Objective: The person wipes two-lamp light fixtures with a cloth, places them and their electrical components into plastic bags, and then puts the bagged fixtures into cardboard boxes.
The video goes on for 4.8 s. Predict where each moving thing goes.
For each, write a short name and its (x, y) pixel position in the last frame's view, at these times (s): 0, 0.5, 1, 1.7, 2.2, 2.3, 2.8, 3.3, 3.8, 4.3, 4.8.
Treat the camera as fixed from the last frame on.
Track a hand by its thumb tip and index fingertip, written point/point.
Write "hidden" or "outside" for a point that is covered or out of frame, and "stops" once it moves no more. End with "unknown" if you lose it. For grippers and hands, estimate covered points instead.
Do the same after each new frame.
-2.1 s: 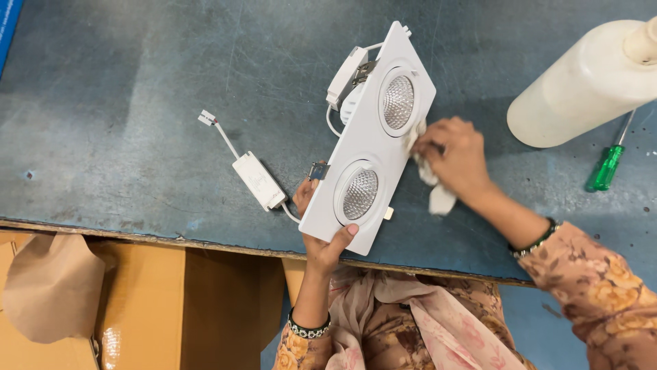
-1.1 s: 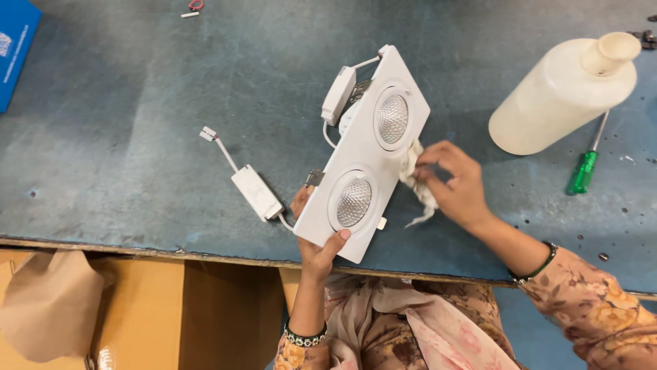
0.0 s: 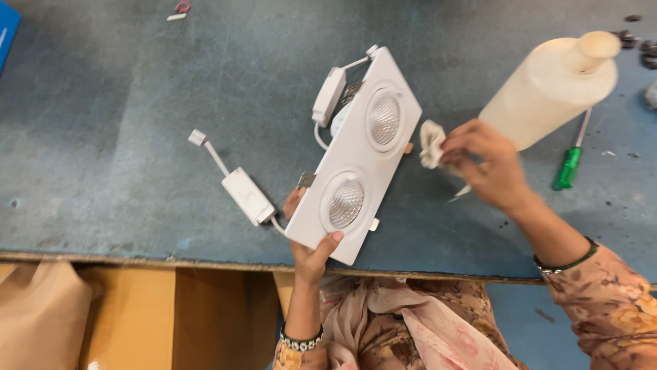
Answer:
white wiping cloth: (433, 147) (598, 36) (625, 132) (589, 25) (439, 161) (437, 153) (397, 154) (416, 168) (416, 160) (401, 195) (446, 149)
white plastic bottle: (544, 95) (544, 95) (583, 90) (533, 89) stops
right hand: (450, 160)/(447, 150) (597, 57)/(612, 41) (625, 87)/(614, 57) (579, 49)/(598, 31) (450, 133)/(433, 137) (445, 130)/(434, 131) (411, 158)/(404, 147) (407, 157)/(402, 145) (407, 151)/(401, 139) (391, 182)/(384, 174) (444, 144)/(443, 136)

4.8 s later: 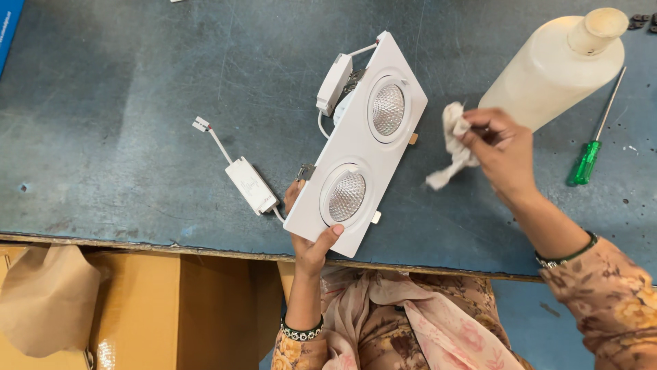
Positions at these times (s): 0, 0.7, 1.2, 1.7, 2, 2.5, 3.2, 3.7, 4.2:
white wiping cloth: (456, 142) (416, 168) (415, 167) (397, 211) (425, 188) (411, 190) stops
right hand: (454, 137)/(453, 128) (415, 153)/(408, 144) (415, 153)/(408, 141) (399, 198)/(393, 188) (428, 176)/(421, 166) (412, 173)/(404, 162) (412, 169)/(405, 155) (410, 170)/(405, 158) (405, 180)/(400, 170)

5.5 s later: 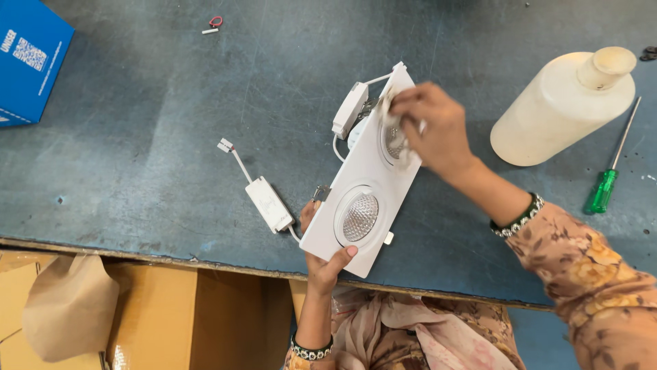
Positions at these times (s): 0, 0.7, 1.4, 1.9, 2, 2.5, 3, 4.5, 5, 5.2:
white two-lamp light fixture: (368, 176) (368, 177) (367, 174) (369, 171) (368, 172) (366, 172) (368, 168) (374, 176) (373, 189) (375, 189)
white wiping cloth: (393, 113) (401, 92) (380, 102) (430, 134) (430, 166) (456, 185) outside hidden (645, 106) (645, 106)
left hand: (351, 249)/(322, 208) (349, 250)/(324, 208) (352, 250)/(326, 207) (353, 250)/(326, 206) (352, 249)/(323, 205) (349, 247)/(318, 202) (354, 241)/(323, 198) (354, 246)/(327, 205) (337, 245)/(321, 214) (340, 246)/(323, 215)
right hand: (407, 119)/(396, 111) (416, 105)/(406, 93) (401, 103)/(391, 99) (434, 128)/(426, 127) (432, 157)/(423, 152) (452, 160)/(439, 154) outside unknown

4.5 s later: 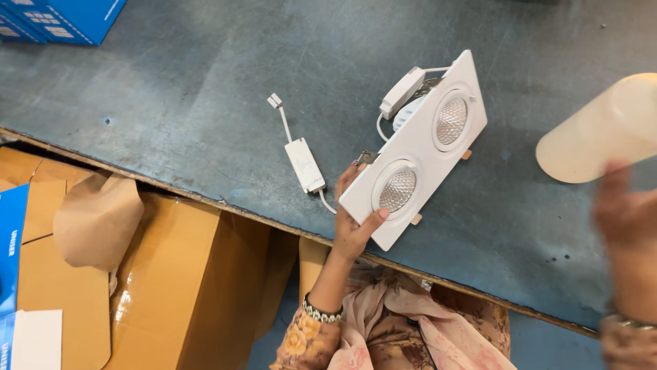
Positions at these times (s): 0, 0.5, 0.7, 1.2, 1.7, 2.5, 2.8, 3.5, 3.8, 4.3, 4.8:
white two-lamp light fixture: (417, 153) (415, 163) (417, 163) (442, 177) (449, 209) stops
white wired LED driver: (304, 165) (304, 165) (304, 165) (304, 165) (304, 165) (367, 168) (457, 198) (443, 197) stops
white wired LED driver: (402, 91) (402, 91) (402, 91) (402, 91) (402, 91) (402, 91) (402, 91) (402, 91) (405, 136) (463, 194) (462, 197)
left hand: (387, 213)/(367, 170) (374, 206)/(362, 176) (377, 208)/(363, 177) (427, 251)/(449, 237) (459, 299)/(483, 284) (380, 183)/(358, 146) (450, 211)/(467, 204) (373, 123)/(353, 103) (418, 139)/(397, 108) (483, 219)/(523, 189) (443, 214)/(462, 182)

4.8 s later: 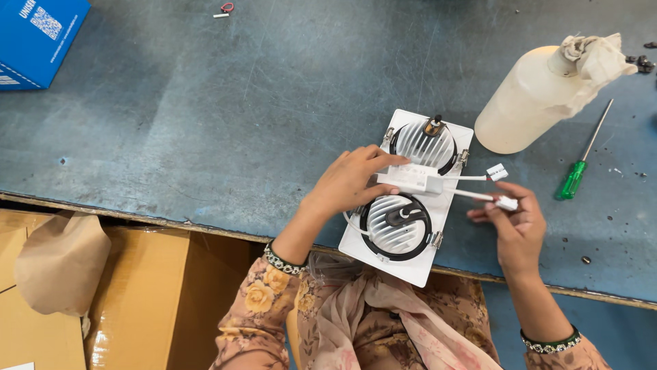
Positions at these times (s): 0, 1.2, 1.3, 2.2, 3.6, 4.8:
white wired LED driver: (415, 178) (397, 184) stops
clear plastic bag: hidden hidden hidden (377, 308) (353, 255) (309, 259)
left hand: (394, 193)/(406, 161) (334, 280)/(324, 257) (334, 279)/(323, 257) (364, 266)/(364, 259) (290, 252)/(290, 245) (235, 196)/(232, 189)
right hand: (491, 207)/(501, 187) (354, 283)/(350, 259) (355, 278)/(353, 256) (412, 302)/(413, 308) (471, 246)/(458, 215) (402, 257)/(398, 215)

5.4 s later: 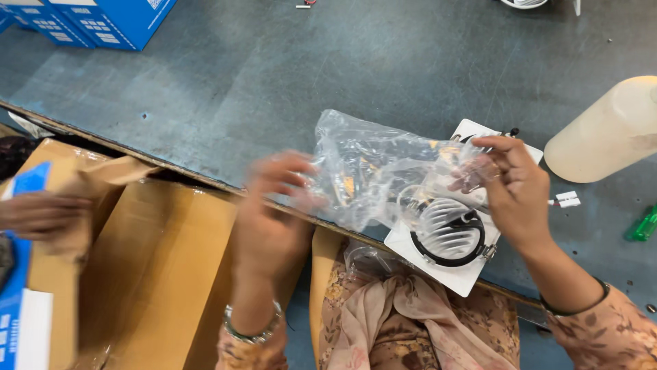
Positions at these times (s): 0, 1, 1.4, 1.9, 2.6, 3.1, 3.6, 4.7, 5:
white two-lamp light fixture: (465, 201) (465, 201) (465, 201) (465, 201) (465, 201) (465, 201) (465, 201) (469, 196) (493, 196)
clear plastic bag: (390, 173) (352, 148) (357, 147) (328, 111) (341, 144) (327, 155) (330, 149) (340, 121) (343, 122)
left hand: (306, 192)/(296, 168) (376, 175)/(372, 150) (355, 121)/(338, 91) (367, 141)/(353, 111) (377, 159)/(366, 134) (371, 183)/(367, 154) (340, 233)/(340, 204) (360, 174)/(356, 175) (364, 178)/(362, 173)
right hand: (480, 160)/(477, 145) (425, 203)/(397, 183) (420, 202)/(397, 195) (423, 197)/(397, 183) (421, 191)/(406, 180) (372, 240)/(377, 195) (383, 272)/(380, 250) (480, 278)/(463, 260) (548, 267)/(528, 247)

